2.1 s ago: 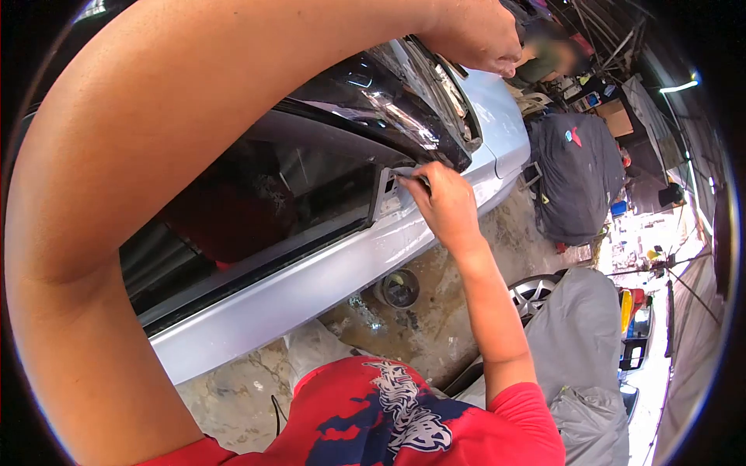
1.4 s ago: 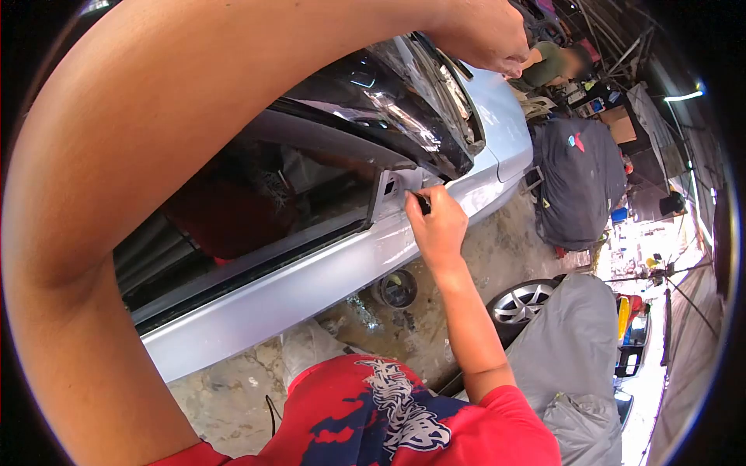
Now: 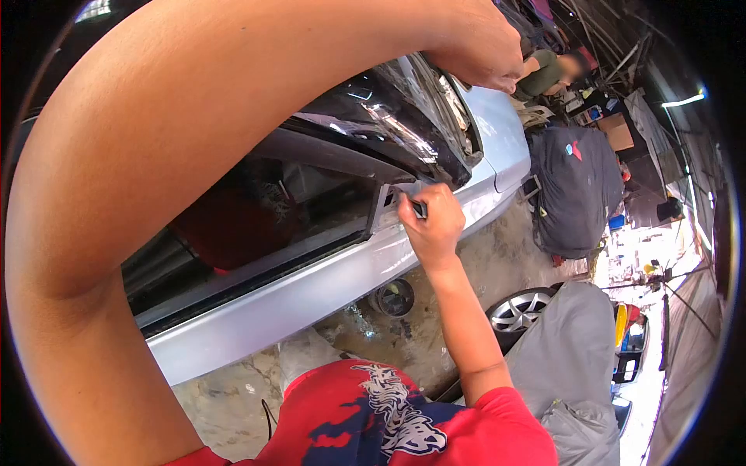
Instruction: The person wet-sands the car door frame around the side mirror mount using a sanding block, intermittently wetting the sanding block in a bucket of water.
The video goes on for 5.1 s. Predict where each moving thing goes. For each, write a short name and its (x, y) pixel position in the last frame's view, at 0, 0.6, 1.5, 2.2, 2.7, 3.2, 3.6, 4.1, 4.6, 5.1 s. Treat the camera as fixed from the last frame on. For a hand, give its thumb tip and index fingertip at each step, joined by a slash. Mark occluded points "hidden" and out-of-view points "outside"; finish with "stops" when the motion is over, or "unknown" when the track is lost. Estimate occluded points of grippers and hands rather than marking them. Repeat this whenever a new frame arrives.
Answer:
small dark sanding block: (418, 209) (416, 204) (412, 220) (433, 231) (413, 214) (414, 210) (415, 215) (415, 206) (413, 199) (422, 197)
left hand: (499, 83)/(473, 61) (499, 87)/(474, 67) (504, 82)/(476, 62) (503, 79)/(474, 56) (499, 76)/(479, 57) (494, 71)/(488, 60) (495, 70)/(493, 61) (509, 88)/(496, 67) (512, 83)/(479, 59) (503, 80)/(473, 58)
right hand: (401, 199)/(418, 202) (400, 194)/(416, 194) (398, 213)/(412, 215) (417, 223)/(428, 224) (406, 217)/(418, 217) (411, 218)/(424, 217) (408, 221)/(422, 219) (420, 210)/(428, 205) (404, 196)/(420, 192) (400, 190)/(419, 186)

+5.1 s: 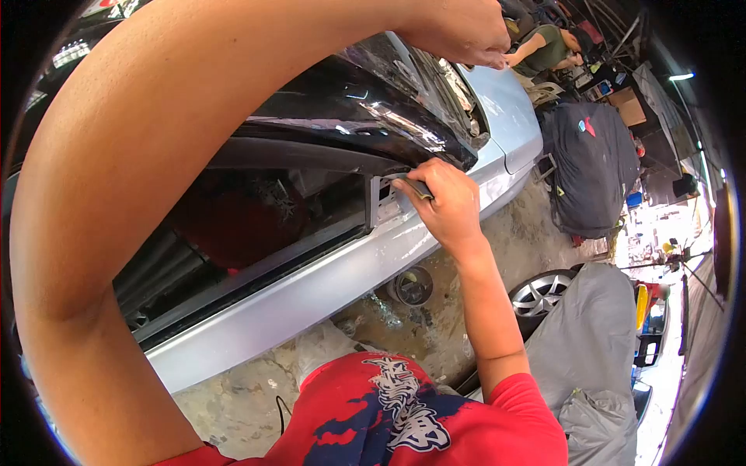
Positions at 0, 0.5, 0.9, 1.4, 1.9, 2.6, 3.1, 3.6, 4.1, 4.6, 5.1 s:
small dark sanding block: (417, 188) (421, 190) (422, 189) (421, 192) (424, 209) (415, 211) (402, 199) (414, 199) (415, 212) (424, 210) (473, 233)
left hand: (488, 56)/(455, 36) (487, 56)/(455, 36) (488, 64)/(457, 43) (487, 58)/(458, 41) (490, 58)/(460, 42) (489, 58)/(456, 41) (488, 60)/(464, 44) (486, 61)/(461, 43) (486, 57)/(458, 41) (488, 58)/(457, 38) (497, 78)/(471, 57)
right hand: (394, 182)/(413, 176) (396, 183)/(416, 178) (393, 180)/(411, 175) (400, 188)/(417, 184) (407, 206)/(422, 204) (401, 199)/(414, 201) (391, 183)/(406, 183) (397, 188)/(410, 189) (403, 202)/(415, 201) (405, 202)/(418, 203) (469, 228)/(473, 227)

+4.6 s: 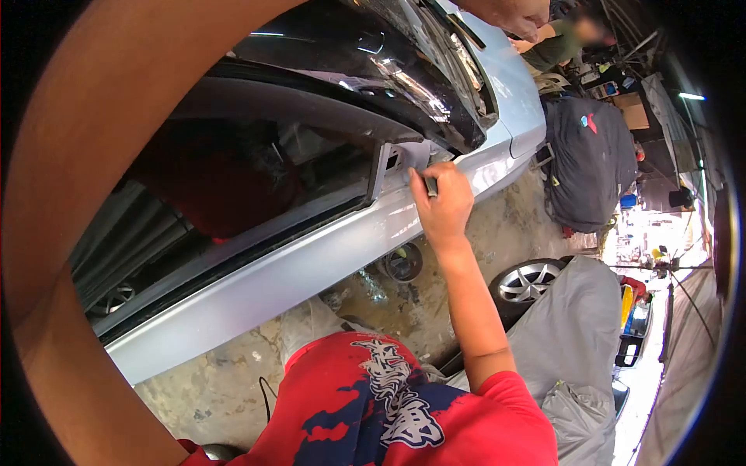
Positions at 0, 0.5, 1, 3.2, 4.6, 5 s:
small dark sanding block: (430, 185) (481, 214) (489, 310) (441, 286) (413, 201) (404, 206)
left hand: (526, 33)/(491, 8) (534, 54)/(506, 29) (569, 202)/(576, 184) (459, 281)/(467, 272) (501, 149)/(519, 145) (499, 149)/(514, 141)
right hand: (410, 174)/(425, 177) (477, 208)/(481, 208) (483, 304)/(489, 300) (437, 286)/(437, 281) (398, 212)/(412, 197) (396, 213)/(409, 198)

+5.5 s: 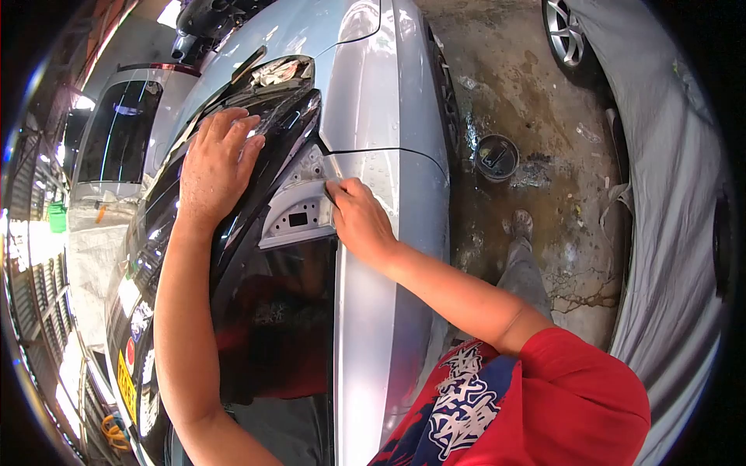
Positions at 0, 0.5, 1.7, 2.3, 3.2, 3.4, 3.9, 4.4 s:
small dark sanding block: (332, 192) (324, 171) (320, 167) (288, 198) (286, 208) (291, 204) (301, 191) (294, 190)
right hand: (336, 205)/(330, 184) (326, 183)/(322, 167) (329, 173)/(313, 160) (310, 200)/(285, 191) (302, 216)/(279, 197) (305, 212)/(283, 192) (312, 205)/(288, 191) (313, 204)/(275, 195)

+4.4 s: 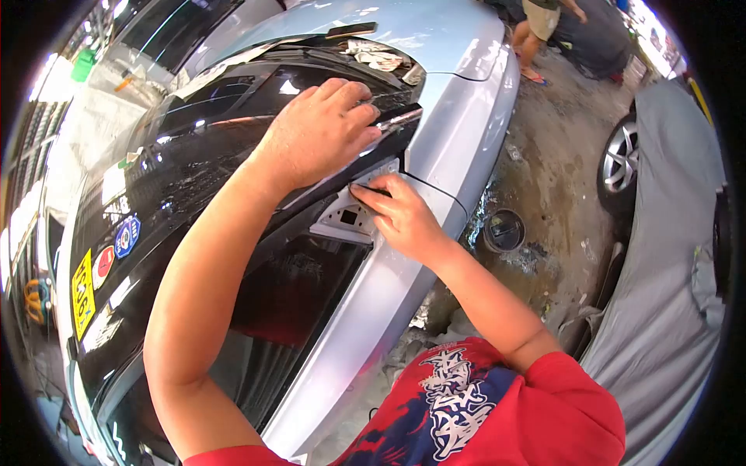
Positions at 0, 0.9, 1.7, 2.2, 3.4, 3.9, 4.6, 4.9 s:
right hand: (376, 216)/(350, 190) (388, 211)/(372, 185) (377, 207)/(368, 188) (379, 208)/(362, 182) (384, 212)/(366, 181) stops

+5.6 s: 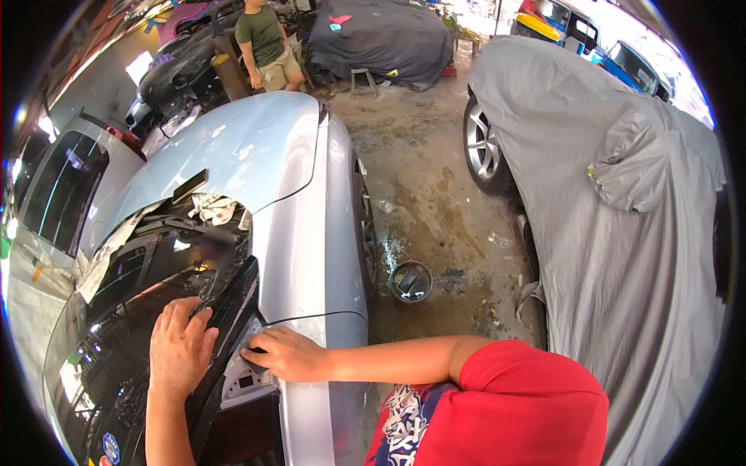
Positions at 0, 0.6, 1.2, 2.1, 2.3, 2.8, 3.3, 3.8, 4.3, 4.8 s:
small dark sanding block: (254, 359) (247, 361) (248, 360) (249, 359) (243, 364) (254, 352) (244, 365) (257, 349) (261, 333) (259, 335)
right hand: (266, 367)/(242, 355) (260, 370)/(238, 359) (261, 369)/(239, 357) (263, 371)/(237, 357) (260, 373)/(236, 359) (262, 359)/(243, 350) (259, 364)/(232, 359) (267, 354)/(244, 343) (268, 342)/(255, 328) (266, 343)/(258, 333)

